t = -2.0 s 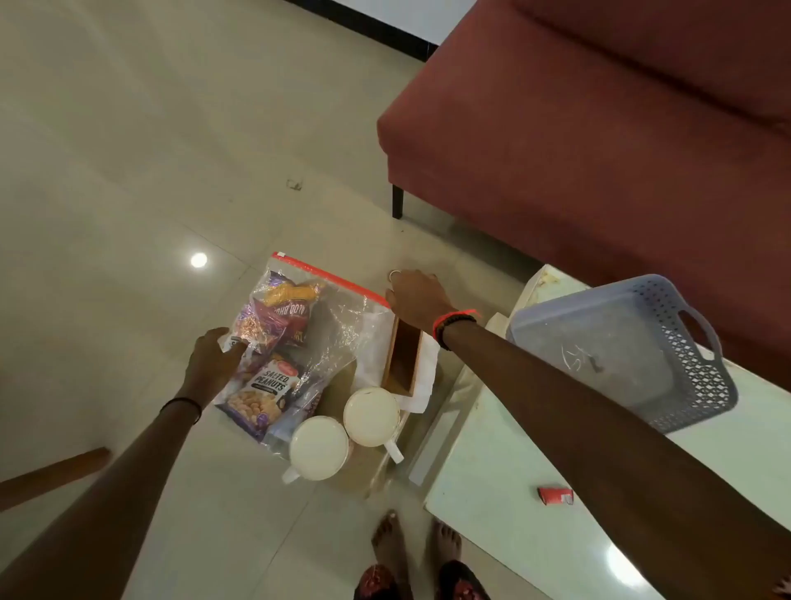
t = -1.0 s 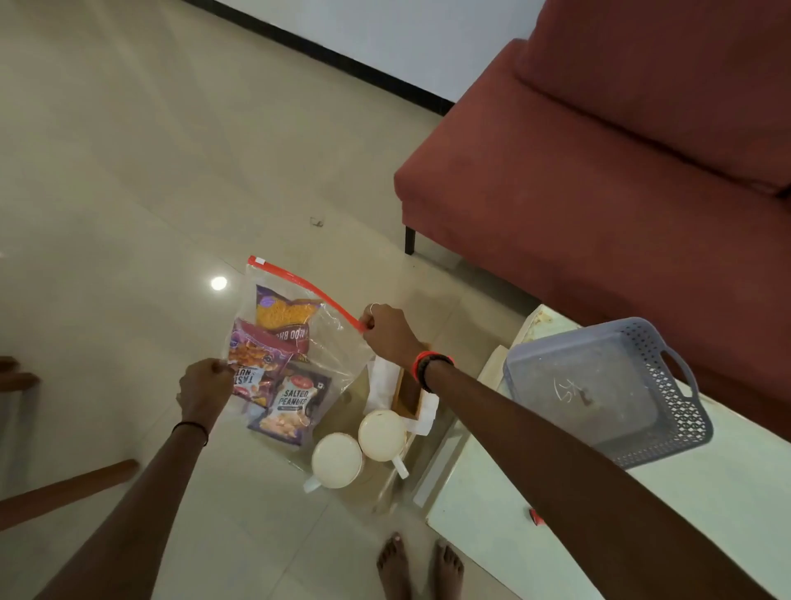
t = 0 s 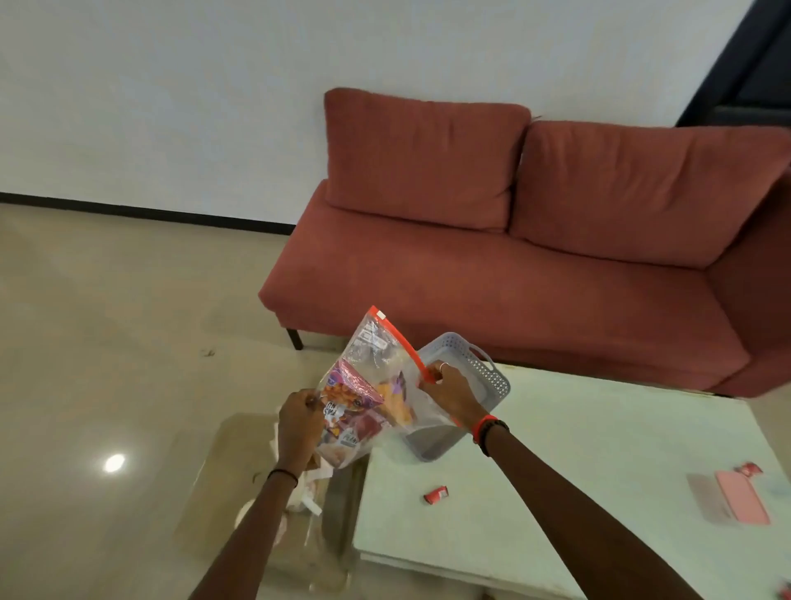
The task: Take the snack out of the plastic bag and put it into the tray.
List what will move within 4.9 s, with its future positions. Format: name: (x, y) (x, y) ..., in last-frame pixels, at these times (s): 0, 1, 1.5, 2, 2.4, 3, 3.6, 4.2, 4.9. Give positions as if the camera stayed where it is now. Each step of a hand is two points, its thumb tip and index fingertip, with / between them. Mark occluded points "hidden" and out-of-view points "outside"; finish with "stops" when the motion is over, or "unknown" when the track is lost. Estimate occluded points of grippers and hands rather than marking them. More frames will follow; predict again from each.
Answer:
clear zip bag with red seal: (367, 390) (577, 396) (598, 407) (603, 403) (586, 382) (602, 372) (623, 415) (590, 404) (545, 407)
yellow and maroon snack packet: (393, 402) (610, 408) (611, 421) (627, 420) (602, 407) (619, 400) (615, 449) hidden hidden
salted peanuts packet: (346, 435) hidden hidden hidden hidden hidden hidden hidden (536, 407)
magenta snack packet: (346, 393) (549, 411) (564, 415) (582, 420) (556, 407) (560, 391) hidden hidden hidden
left hand: (316, 400)/(320, 399) (546, 363)/(539, 361) (587, 350)/(583, 349) (580, 348)/(574, 351) (569, 315)/(562, 322) (590, 307)/(582, 308) (574, 309)/(567, 303) (558, 372)/(566, 387) (510, 378)/(517, 396)
right hand: (420, 380)/(420, 381) (615, 366)/(601, 365) (598, 354)/(589, 342) (601, 354)/(596, 353) (655, 378)/(649, 377) (644, 367)/(634, 356) (620, 394)/(613, 389) (605, 384)/(620, 383) (564, 381)/(571, 383)

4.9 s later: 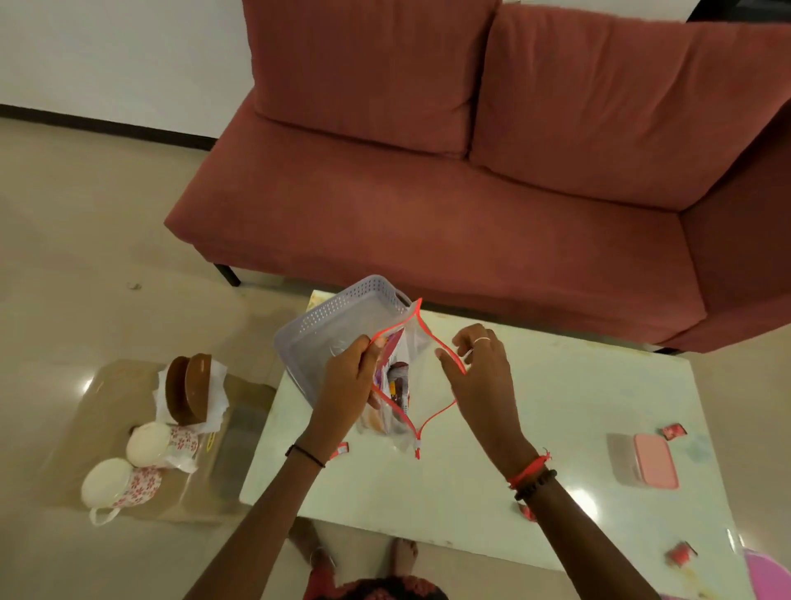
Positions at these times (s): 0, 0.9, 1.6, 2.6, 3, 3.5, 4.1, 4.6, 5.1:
clear zip bag with red seal: (408, 381) (356, 347) (309, 309) (295, 289) (301, 295) (327, 326) (407, 381) (412, 388) (374, 356)
yellow and maroon snack packet: hidden (344, 366) (368, 245) (401, 323) stops
salted peanuts packet: (397, 381) hidden (312, 331) (298, 318) (300, 324) (326, 349) hidden hidden (382, 366)
magenta snack packet: hidden hidden (286, 296) (279, 275) (283, 282) (310, 309) hidden hidden hidden
white snack packet with red trim: hidden hidden (307, 306) (296, 282) (299, 289) (323, 318) hidden hidden hidden
left hand: (375, 343)/(376, 366) (322, 332)/(324, 337) (273, 278)/(281, 298) (265, 271)/(272, 291) (271, 279)/(277, 300) (302, 310)/(308, 329) (387, 367)/(391, 375) (394, 371)/(397, 377) (357, 326)/(362, 342)
right hand: (437, 350)/(443, 354) (340, 373)/(347, 362) (378, 239)/(387, 238) (408, 321)/(420, 320) (408, 309)/(420, 304) (354, 329)/(337, 329) (391, 398)/(395, 396) (387, 396)/(388, 400) (386, 337)/(389, 327)

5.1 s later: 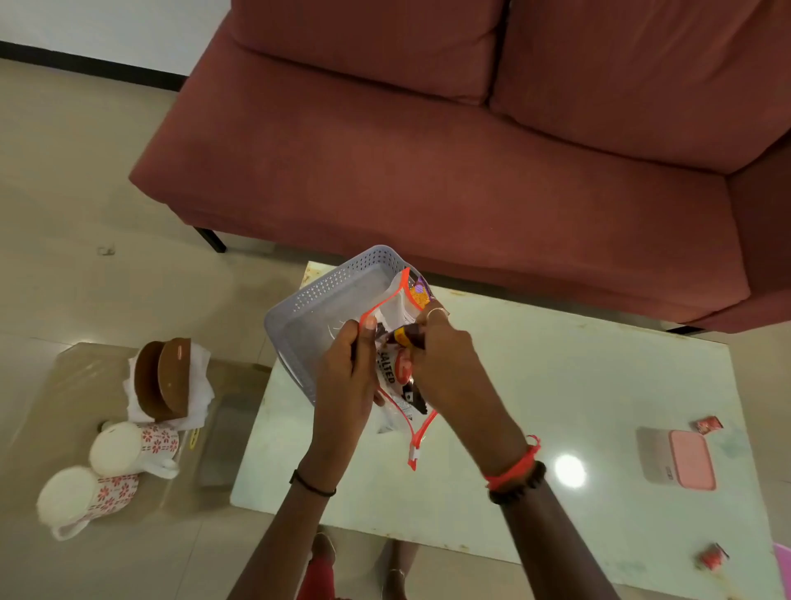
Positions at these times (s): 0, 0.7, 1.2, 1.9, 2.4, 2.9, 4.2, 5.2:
clear zip bag with red seal: (392, 365) (309, 280) (285, 263) (289, 272) (333, 321) (435, 389) (294, 296) (291, 301)
salted peanuts packet: (398, 369) (418, 219) (397, 274) (387, 267) stops
magenta snack packet: hidden (281, 280) (261, 254) (263, 267) hidden hidden (401, 307) (404, 312)
white snack packet with red trim: hidden (279, 269) (246, 233) (251, 242) (319, 311) hidden (270, 288) (261, 284)
left hand: (369, 324)/(376, 346) (269, 241)/(283, 273) (248, 237)/(257, 262) (252, 250)/(265, 267) (305, 294)/(313, 302) (417, 370)/(419, 373) (256, 268)/(265, 295) (254, 279)/(267, 298)
right hand: (407, 338)/(410, 323) (417, 204)/(416, 190) (401, 255)/(401, 247) (392, 225)/(399, 219) (351, 292)/(341, 295) (395, 353)/(386, 372) (410, 295)/(413, 300) (384, 258)/(391, 263)

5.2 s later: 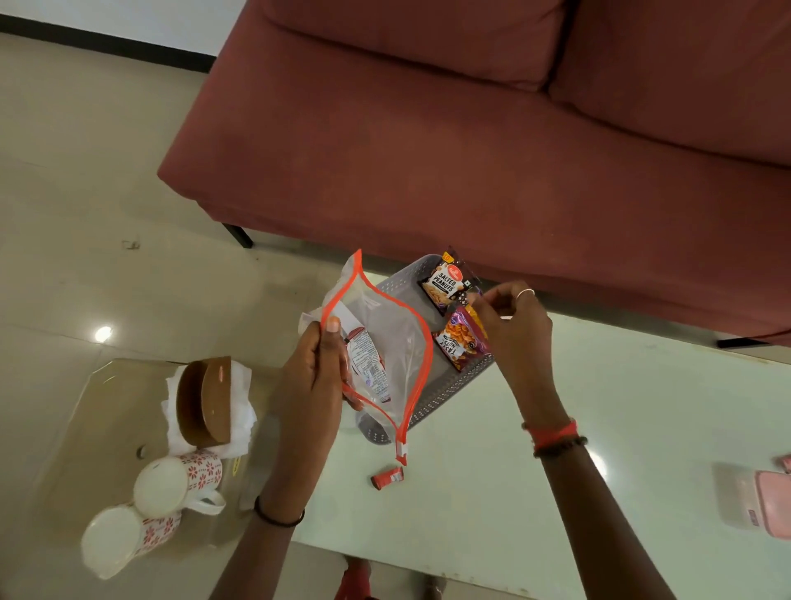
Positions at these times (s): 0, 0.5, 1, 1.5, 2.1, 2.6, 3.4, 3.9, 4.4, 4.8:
clear zip bag with red seal: (374, 355) (498, 449) (497, 450) (495, 451) (374, 357) (322, 321) (327, 320) (385, 365) (482, 411) (557, 485)
white snack packet with red trim: (367, 362) (396, 380) (428, 400) (458, 419) (503, 228) (430, 297) stops
left hand: (334, 330)/(345, 349) (477, 437)/(468, 429) unknown

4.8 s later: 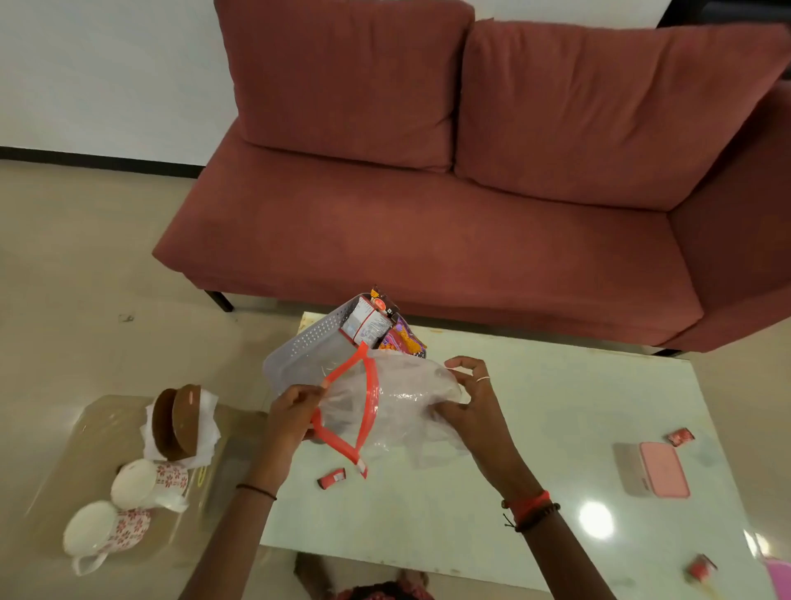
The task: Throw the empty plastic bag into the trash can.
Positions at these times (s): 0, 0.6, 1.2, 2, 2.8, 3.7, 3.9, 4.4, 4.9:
clear zip bag with red seal: (395, 406) (481, 521) outside outside outside outside outside outside outside
left hand: (324, 390)/(327, 397) (464, 540)/(471, 455) outside outside outside (761, 539)/(762, 544) (771, 537)/(774, 544) (779, 537)/(787, 541) (561, 536)/(568, 529)
right hand: (432, 406)/(441, 374) (529, 519)/(500, 513) outside outside outside outside outside outside (662, 537)/(642, 512)

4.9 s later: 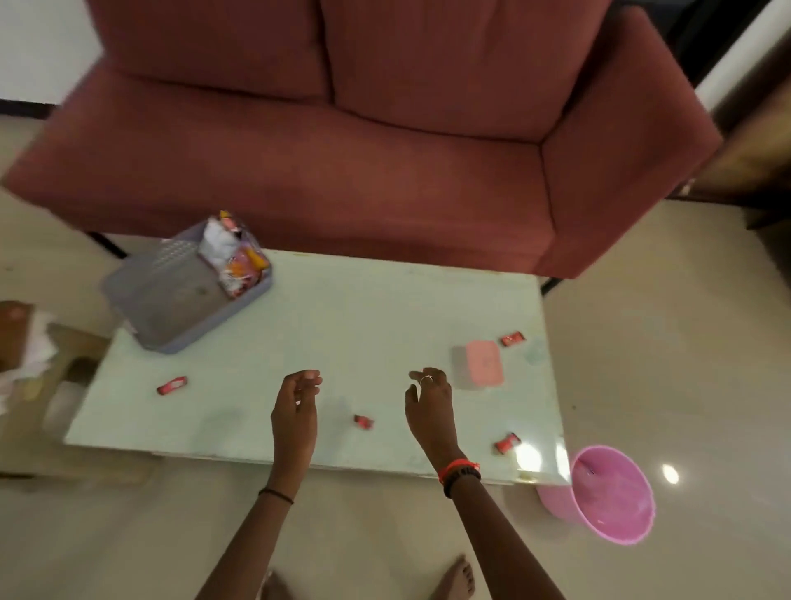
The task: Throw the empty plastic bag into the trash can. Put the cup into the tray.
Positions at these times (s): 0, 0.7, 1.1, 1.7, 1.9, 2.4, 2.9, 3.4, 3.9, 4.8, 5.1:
white mug with pink flowers: outside outside outside outside outside outside outside (9, 370) (111, 291) (183, 275) (200, 275)
white mug with pink flowers: outside outside outside outside outside outside outside (68, 324) (189, 291) (207, 297) (209, 299)
left hand: (298, 381)/(309, 377) outside outside outside outside outside outside outside (81, 291)/(72, 255) (163, 277)/(160, 245) (184, 279)/(179, 249)
right hand: (409, 387)/(404, 372) (68, 382)/(71, 371) outside outside outside outside outside (15, 323)/(75, 288) (150, 291)/(192, 268) (174, 306)/(209, 271) (189, 307)/(211, 270)

